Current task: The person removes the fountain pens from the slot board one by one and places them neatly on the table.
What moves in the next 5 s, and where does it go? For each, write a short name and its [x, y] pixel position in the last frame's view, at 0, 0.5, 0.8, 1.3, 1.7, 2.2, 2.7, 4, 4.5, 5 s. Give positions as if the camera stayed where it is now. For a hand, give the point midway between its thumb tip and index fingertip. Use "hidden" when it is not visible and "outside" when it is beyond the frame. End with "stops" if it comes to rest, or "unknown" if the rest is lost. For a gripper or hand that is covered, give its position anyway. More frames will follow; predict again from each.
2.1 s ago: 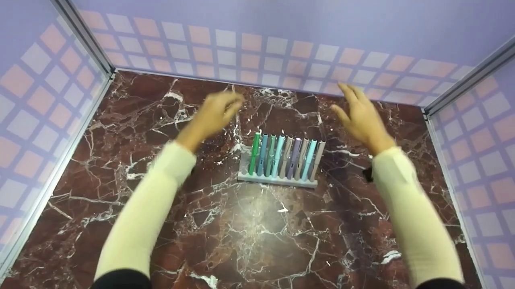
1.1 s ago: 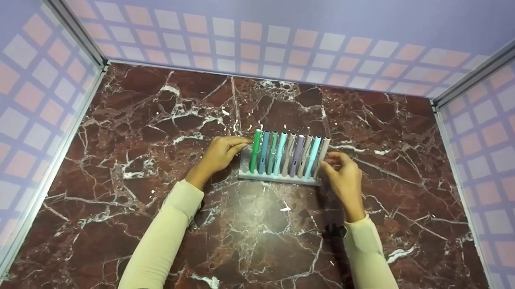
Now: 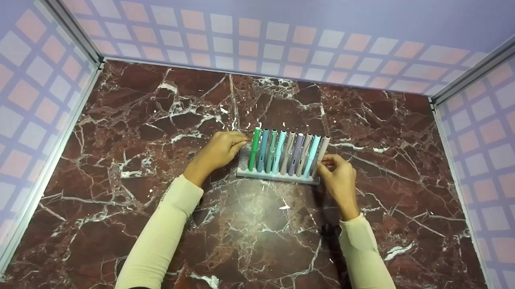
beige fountain pen: [320, 157] [324, 156] [328, 155] [322, 158] [301, 163] [266, 185] [245, 197] [234, 207] stops
right hand: [317, 158] [322, 156] [326, 155] [319, 158] [298, 163] [264, 184] [244, 197] [234, 208] [236, 206] [257, 194]

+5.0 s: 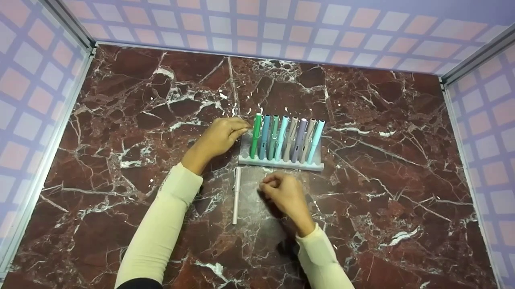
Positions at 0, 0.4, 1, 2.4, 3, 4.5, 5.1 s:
light blue fountain pen: [315, 142] [315, 142] [315, 142] [317, 141] [322, 140] [297, 160] [278, 173]
right hand: [259, 182] [280, 169] [313, 148] [311, 146] [317, 143] [292, 164] [274, 176]

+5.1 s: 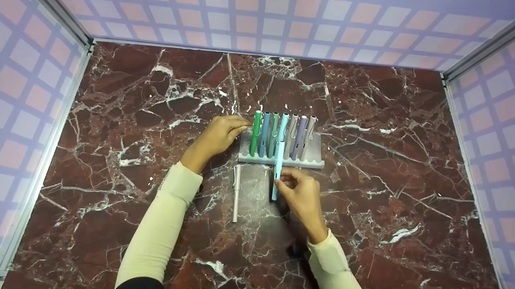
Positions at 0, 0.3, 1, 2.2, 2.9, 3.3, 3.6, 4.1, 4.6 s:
light blue fountain pen: [278, 171] [273, 174] [262, 184] [253, 193] [251, 193] [248, 193] stops
right hand: [274, 174] [269, 178] [260, 188] [252, 198] [248, 198] [245, 198] [245, 198] [247, 198] [268, 185]

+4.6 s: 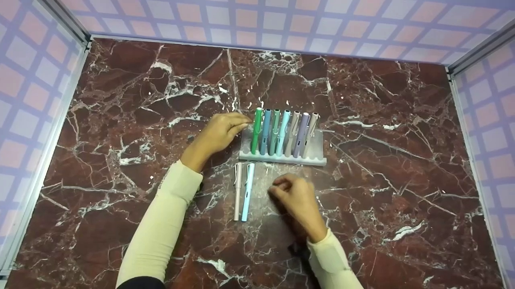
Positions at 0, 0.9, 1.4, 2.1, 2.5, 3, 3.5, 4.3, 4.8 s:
beige fountain pen: [309, 135] [309, 135] [309, 135] [309, 136] [309, 136] [312, 135] [315, 133] [308, 140] [298, 150]
right hand: [269, 183] [306, 151] [306, 143] [303, 144] [304, 143] [306, 141] [308, 140] [302, 148] [291, 155]

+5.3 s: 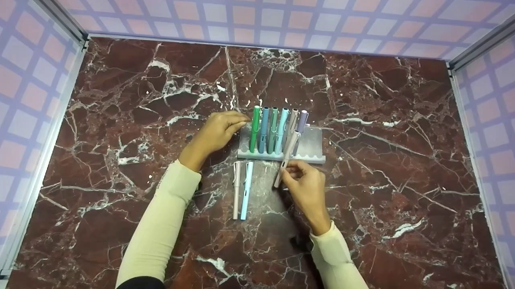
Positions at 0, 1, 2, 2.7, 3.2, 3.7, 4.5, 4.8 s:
beige fountain pen: [286, 160] [270, 181] [263, 192] stops
right hand: [280, 164] [267, 188] [262, 199] [258, 200] stops

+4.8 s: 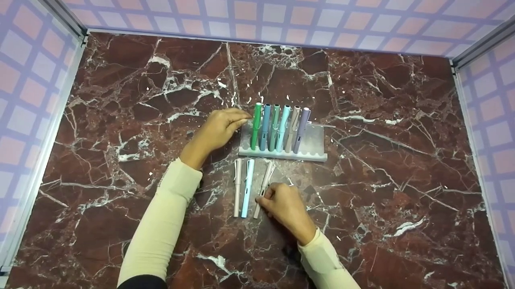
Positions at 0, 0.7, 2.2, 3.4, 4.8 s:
right hand: [257, 197] [258, 198] [302, 141] [296, 138] [297, 137]

